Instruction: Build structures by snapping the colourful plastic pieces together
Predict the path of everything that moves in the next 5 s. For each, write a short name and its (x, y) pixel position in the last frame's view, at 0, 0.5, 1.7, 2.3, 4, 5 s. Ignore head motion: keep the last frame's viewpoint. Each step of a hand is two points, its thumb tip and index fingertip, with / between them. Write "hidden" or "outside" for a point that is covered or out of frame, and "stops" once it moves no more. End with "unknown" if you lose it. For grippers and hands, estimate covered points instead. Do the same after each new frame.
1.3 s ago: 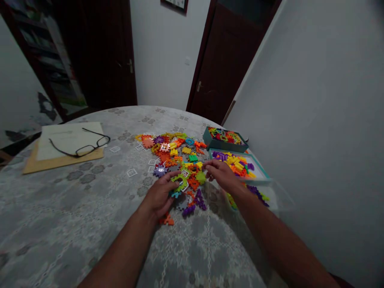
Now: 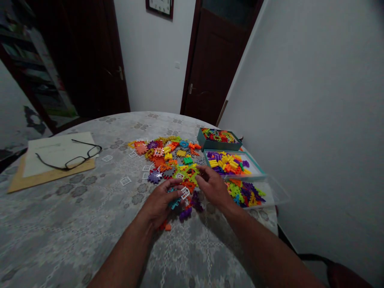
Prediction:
lime green frame piece: (195, 170) (207, 134) (206, 135) hidden hidden hidden
teal frame piece: (174, 204) (171, 199) (176, 189) (174, 185) (183, 188) hidden
small white square frame: hidden hidden (209, 138) (199, 152) hidden hidden
left hand: (185, 192)/(181, 182) (179, 185)/(175, 181) (177, 188)/(175, 178) (172, 182)/(169, 178) (181, 184)/(177, 185) (152, 177)/(138, 171)
right hand: (197, 177)/(194, 168) (213, 137)/(212, 133) (210, 140)/(208, 137) (203, 154)/(199, 153) unknown

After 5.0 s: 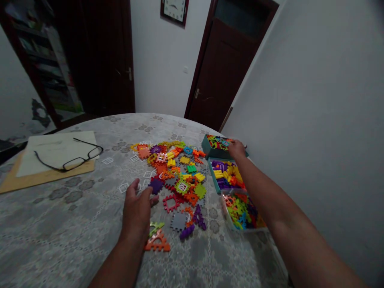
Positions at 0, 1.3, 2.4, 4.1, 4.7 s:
purple ridged block: (187, 232) hidden hidden (185, 231) (187, 241)
orange triangular piece: (158, 242) (158, 242) (186, 215) hidden hidden
lime green triangular piece: (155, 229) (155, 229) hidden (174, 223) hidden
left hand: (154, 187)/(140, 178) (157, 188)/(153, 180) (179, 228)/(181, 197) (185, 196)/(179, 184) (189, 199)/(183, 186)

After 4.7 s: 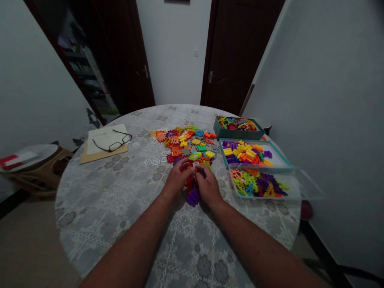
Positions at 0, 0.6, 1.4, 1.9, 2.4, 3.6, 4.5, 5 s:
purple ridged block: (193, 198) (193, 200) (194, 199) (194, 199) (194, 199) (192, 195) (193, 172) (191, 171)
red square frame piece: hidden (194, 185) (190, 175) hidden hidden (172, 170) (189, 185) (188, 183)
left hand: (195, 168)/(191, 159) (199, 169)/(195, 162) (189, 171)/(192, 162) (195, 168)/(193, 161) (194, 167)/(193, 163) (172, 158)/(168, 157) (190, 163)/(190, 161) (191, 162)/(189, 160)
right hand: (197, 173)/(195, 167) (202, 171)/(198, 165) (190, 179)/(189, 162) (195, 171)/(196, 157) (193, 170)/(196, 153) (189, 200)/(189, 186) (196, 177)/(196, 164) (197, 177)/(196, 158)

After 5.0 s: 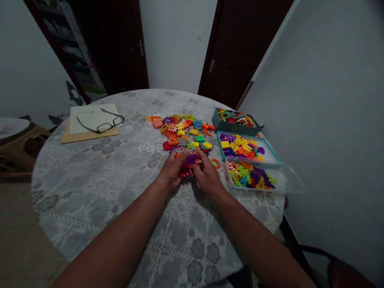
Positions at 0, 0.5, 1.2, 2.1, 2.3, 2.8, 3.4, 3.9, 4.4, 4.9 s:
purple ridged block: (190, 160) (185, 159) (182, 166) (181, 167) (182, 167) (185, 171) (184, 174) stops
orange triangular piece: hidden hidden (194, 156) (179, 154) (180, 154) (183, 155) (188, 157) (190, 158) (192, 161) (194, 161)
grey toothed plastic piece: hidden hidden hidden hidden hidden hidden (192, 158) (195, 160) (199, 157) (200, 152)
left hand: (191, 151)/(187, 149) (184, 148)/(185, 152) (188, 155)/(185, 154) (188, 154)/(181, 152) (189, 155)/(184, 152) (193, 157)/(192, 156) (191, 151)/(194, 156) (191, 152)/(196, 156) stops

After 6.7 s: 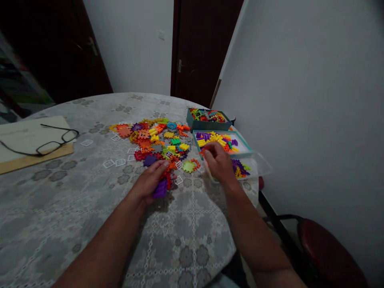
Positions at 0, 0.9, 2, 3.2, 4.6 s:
purple ridged block: (160, 189) (162, 189) (177, 167) (242, 149) (242, 149)
orange triangular piece: (169, 168) hidden (159, 167) (165, 165) (164, 163)
red square frame piece: hidden hidden (165, 180) (165, 182) (181, 177)
right hand: (206, 152)/(203, 145) (163, 194)/(154, 188) (175, 172)/(173, 165) (170, 183)/(169, 165) (184, 172)/(183, 174)

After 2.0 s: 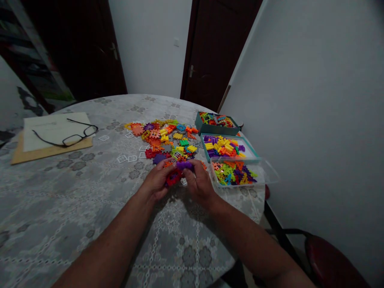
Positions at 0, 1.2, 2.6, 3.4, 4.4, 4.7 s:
purple ridged block: (185, 166) (250, 155) stops
orange triangular piece: (169, 165) (174, 164) (173, 162) (180, 160) (216, 169) (213, 177)
red square frame piece: (173, 178) (174, 180) (189, 176) hidden hidden hidden
left hand: (178, 164)/(174, 158) (179, 164)/(177, 159) (171, 159)/(168, 156) (181, 161)/(176, 160) stops
right hand: (184, 171)/(183, 165) (178, 181)/(178, 164) (193, 172)/(191, 174) (192, 159)/(187, 153) (219, 174)/(218, 163) (219, 183)/(215, 172)

